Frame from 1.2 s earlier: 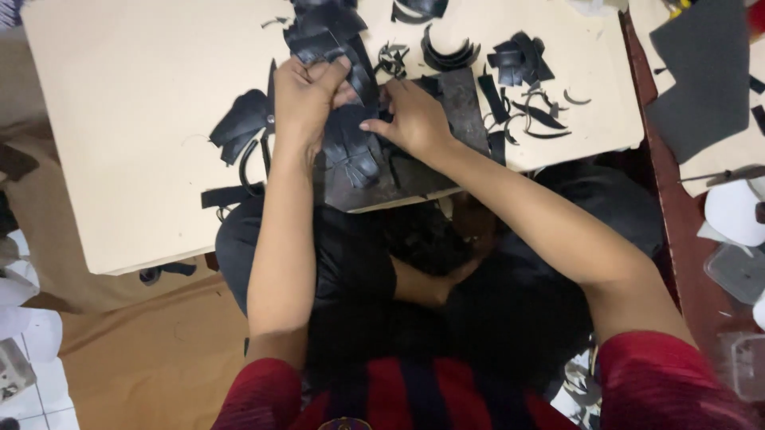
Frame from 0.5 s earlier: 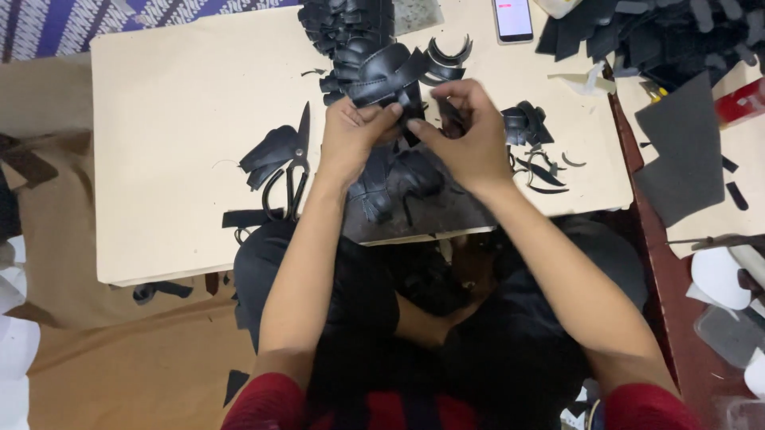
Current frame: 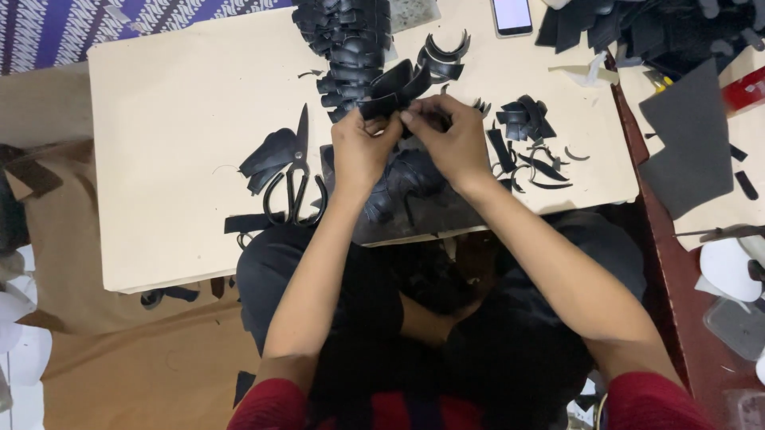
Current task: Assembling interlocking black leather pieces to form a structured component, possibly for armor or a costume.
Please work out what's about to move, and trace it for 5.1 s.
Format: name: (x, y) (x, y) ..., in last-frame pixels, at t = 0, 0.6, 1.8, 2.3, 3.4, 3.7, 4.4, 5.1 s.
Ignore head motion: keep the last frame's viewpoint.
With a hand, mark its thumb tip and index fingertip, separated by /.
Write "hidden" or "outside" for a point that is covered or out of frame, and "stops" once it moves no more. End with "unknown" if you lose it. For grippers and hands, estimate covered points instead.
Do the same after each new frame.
black woven leather strap piece: (397, 91) (387, 84) (396, 94) (403, 90) (402, 94) (398, 95) (407, 96) (406, 107)
left hand: (397, 113)/(393, 112) (401, 112)/(397, 107) (402, 119)/(399, 118) (410, 116)/(412, 109) (419, 116)/(417, 108) (407, 121)/(410, 118) (409, 122)/(410, 108) (406, 123)/(405, 119)
right hand: (402, 113)/(408, 106) (431, 106)/(416, 97) (416, 108)/(414, 106) (427, 103)/(436, 99) (423, 106)/(427, 103) (410, 123)/(422, 108) (417, 118)/(419, 113) (416, 120)/(418, 116)

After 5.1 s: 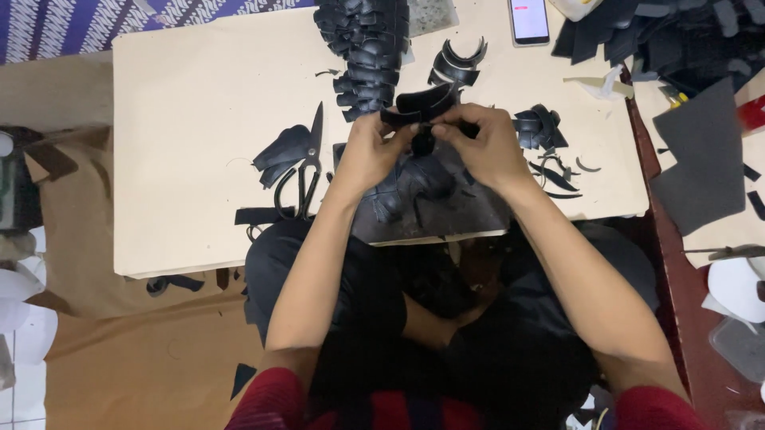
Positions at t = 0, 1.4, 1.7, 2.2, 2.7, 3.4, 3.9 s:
black woven leather strap piece: (421, 110) (420, 96) (413, 98) (419, 103) (425, 96) (411, 88) (423, 95)
left hand: (420, 125)/(419, 121) (419, 118)/(419, 129) (416, 123)/(411, 122) (419, 133)/(423, 131) (420, 117)/(410, 106) (430, 119)/(419, 110) (425, 122)/(419, 113)
right hand: (430, 123)/(432, 119) (433, 116)/(436, 111) (425, 123)/(428, 116) (436, 129)/(438, 121) (435, 121)/(435, 119) (436, 110)/(437, 102) (439, 119)/(441, 120)

